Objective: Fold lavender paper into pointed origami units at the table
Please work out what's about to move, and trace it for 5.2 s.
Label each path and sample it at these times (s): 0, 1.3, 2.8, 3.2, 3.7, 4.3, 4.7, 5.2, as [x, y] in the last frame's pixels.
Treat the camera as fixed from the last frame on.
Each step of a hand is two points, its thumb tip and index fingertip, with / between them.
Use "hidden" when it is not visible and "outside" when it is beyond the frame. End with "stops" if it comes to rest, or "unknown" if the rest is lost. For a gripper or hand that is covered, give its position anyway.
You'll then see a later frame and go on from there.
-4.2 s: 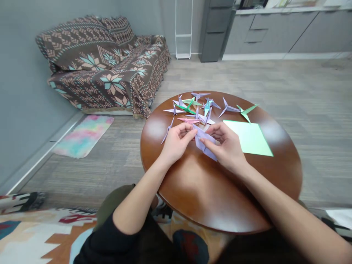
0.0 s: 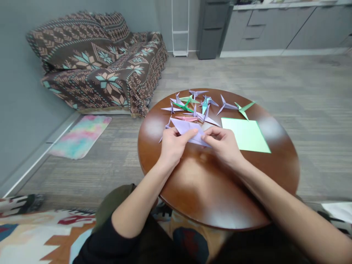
lavender diamond-folded origami paper: [190, 133] [200, 131] [191, 136] [195, 141] [194, 142] [204, 128] [195, 133] [195, 130]
left hand: [198, 130]/[195, 127] [204, 138]/[197, 135] [177, 135]/[174, 122] [197, 137]/[193, 140] [197, 132]/[191, 139] [194, 124]/[196, 127] [199, 128]/[200, 126] [197, 127]/[200, 126]
right hand: [201, 138]/[202, 141] [200, 136]/[201, 137] [196, 141]/[201, 139] [192, 144]/[197, 142] [194, 140]/[197, 146] [205, 131]/[207, 135] [195, 141]/[198, 139] [199, 135]/[200, 138]

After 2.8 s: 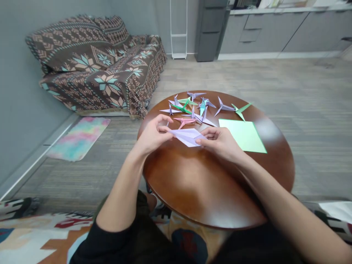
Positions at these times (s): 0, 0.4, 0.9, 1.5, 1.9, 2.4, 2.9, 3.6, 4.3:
lavender diamond-folded origami paper: [189, 137] [193, 142] [192, 144] [201, 130] [193, 134] [193, 131] [192, 131] [199, 144] [200, 142]
left hand: [175, 136]/[172, 123] [195, 138]/[191, 141] [194, 134]/[189, 140] [192, 125]/[194, 128] [196, 130]/[198, 128] [195, 128]/[198, 128] [197, 130]/[195, 132] [200, 134]/[208, 146] [202, 139]/[203, 147]
right hand: [194, 142]/[199, 141] [190, 145]/[195, 143] [191, 141]/[195, 147] [202, 132]/[205, 136] [193, 142]/[196, 140] [196, 137]/[198, 140] [194, 139]/[198, 143] [203, 130]/[206, 133] [202, 130]/[204, 136]

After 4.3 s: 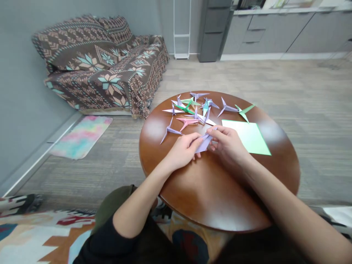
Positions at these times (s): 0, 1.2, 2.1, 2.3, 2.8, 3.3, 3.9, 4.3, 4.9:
lavender diamond-folded origami paper: [203, 143] [201, 145] [201, 148] [201, 148] [201, 148] [202, 148] [199, 139] [197, 147] [195, 140]
left hand: [205, 139]/[206, 148] [208, 138]/[208, 150] [211, 139]/[209, 146] [210, 138]/[210, 147] [208, 139]/[208, 145] [210, 143]/[208, 146] [199, 135]/[196, 134] [198, 142]/[195, 142] [199, 131]/[195, 138]
right hand: [206, 130]/[208, 136] [204, 129]/[208, 142] [203, 131]/[209, 140] [203, 130]/[209, 140] [201, 131]/[208, 139] [205, 131]/[208, 138] [208, 133]/[210, 135] [199, 146]/[200, 151] [198, 140]/[201, 144]

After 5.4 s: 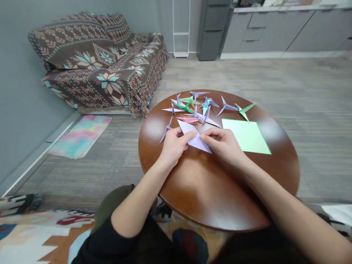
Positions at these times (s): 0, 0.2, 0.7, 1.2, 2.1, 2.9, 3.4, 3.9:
lavender diamond-folded origami paper: [194, 137] [193, 137] [193, 136] [192, 135] [184, 129] [178, 129] [177, 127] [177, 126]
left hand: [201, 132]/[195, 135] [199, 132]/[195, 134] [201, 133]/[197, 135] [204, 136]/[199, 136] [200, 131]/[195, 129] [202, 132]/[196, 131] [199, 131]/[193, 130] [199, 131]/[191, 128]

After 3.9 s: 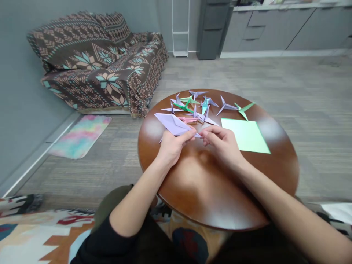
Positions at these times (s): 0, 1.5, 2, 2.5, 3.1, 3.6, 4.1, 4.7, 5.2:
lavender diamond-folded origami paper: [175, 125] [204, 127] [209, 125] [195, 129] [202, 136] [195, 141] [195, 141] [188, 146] [189, 144]
left hand: [198, 131]/[190, 127] [207, 135]/[201, 139] [202, 136]/[197, 141] [206, 145]/[205, 145] [203, 153]/[201, 155] [188, 141]/[183, 146] [199, 139]/[197, 140] [194, 144]/[182, 139] [192, 142]/[182, 135]
right hand: [203, 134]/[201, 137] [201, 135]/[207, 140] [206, 131]/[210, 134] [200, 138]/[204, 137] [213, 123]/[217, 128] [196, 140]/[199, 140] [195, 137]/[203, 140] [195, 150]/[195, 143] [196, 151]/[197, 135]

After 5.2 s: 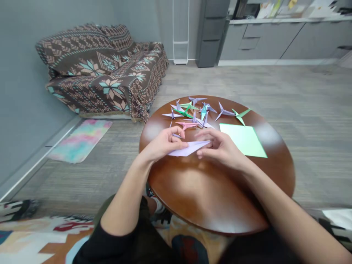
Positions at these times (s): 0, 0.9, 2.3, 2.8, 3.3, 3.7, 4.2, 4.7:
lavender diamond-folded origami paper: [189, 148] [195, 131] [194, 134] [191, 130] [189, 131] [187, 130] [194, 130] [183, 130]
left hand: [192, 146]/[183, 140] [199, 136]/[195, 137] [202, 139]/[199, 134] [199, 135]/[193, 138] [197, 132]/[181, 129] [191, 132]/[191, 131] [204, 138]/[195, 143] [195, 132]/[191, 127]
right hand: [196, 155]/[196, 140] [200, 138]/[203, 136] [202, 138]/[209, 138] [201, 139]/[207, 139] [203, 137]/[212, 138] [200, 140]/[202, 138] [192, 149]/[194, 150] [201, 136]/[205, 141]

